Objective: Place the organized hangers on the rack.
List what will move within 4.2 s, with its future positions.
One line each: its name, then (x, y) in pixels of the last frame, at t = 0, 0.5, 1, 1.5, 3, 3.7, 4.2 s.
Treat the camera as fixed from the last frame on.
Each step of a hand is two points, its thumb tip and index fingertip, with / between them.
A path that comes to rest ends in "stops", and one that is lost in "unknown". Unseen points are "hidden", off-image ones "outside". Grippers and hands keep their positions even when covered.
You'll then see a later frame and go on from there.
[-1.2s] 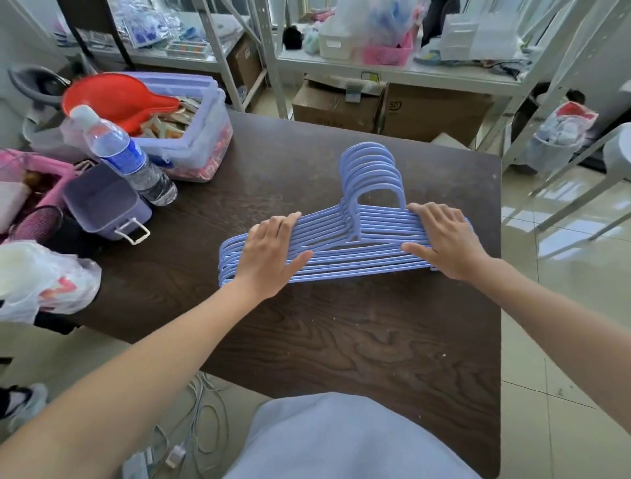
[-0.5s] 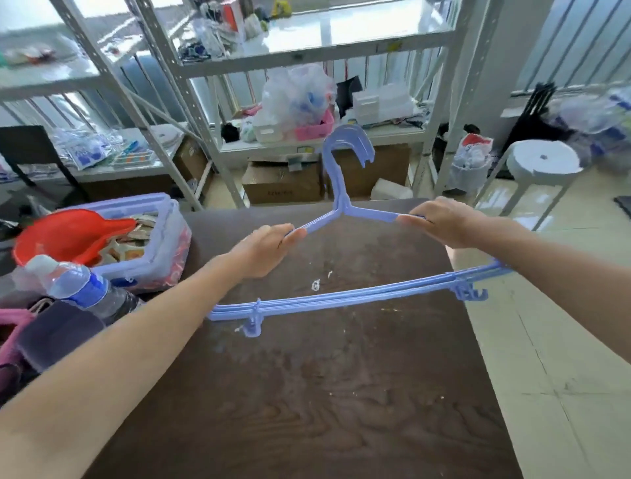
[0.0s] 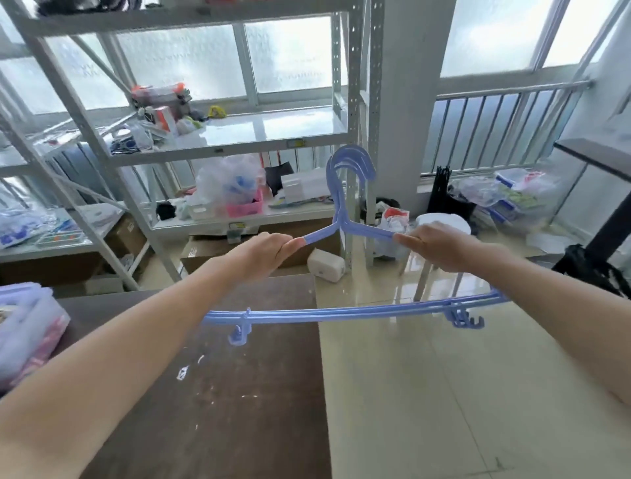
stack of blue plastic hangers: (343, 252) (404, 189) (366, 122) (291, 109) (253, 114) (254, 114) (255, 120)
left hand: (307, 238)/(281, 258) (383, 168)/(352, 197) (352, 109)/(341, 124) (282, 98)/(271, 114) (203, 117)/(216, 119) (210, 122)/(215, 117) (207, 121)/(214, 125)
right hand: (392, 234)/(424, 252) (438, 174)/(454, 191) (387, 108)/(405, 115) (310, 102)/(311, 106) (299, 111)/(289, 109) (296, 111)/(287, 109) (298, 112)/(293, 115)

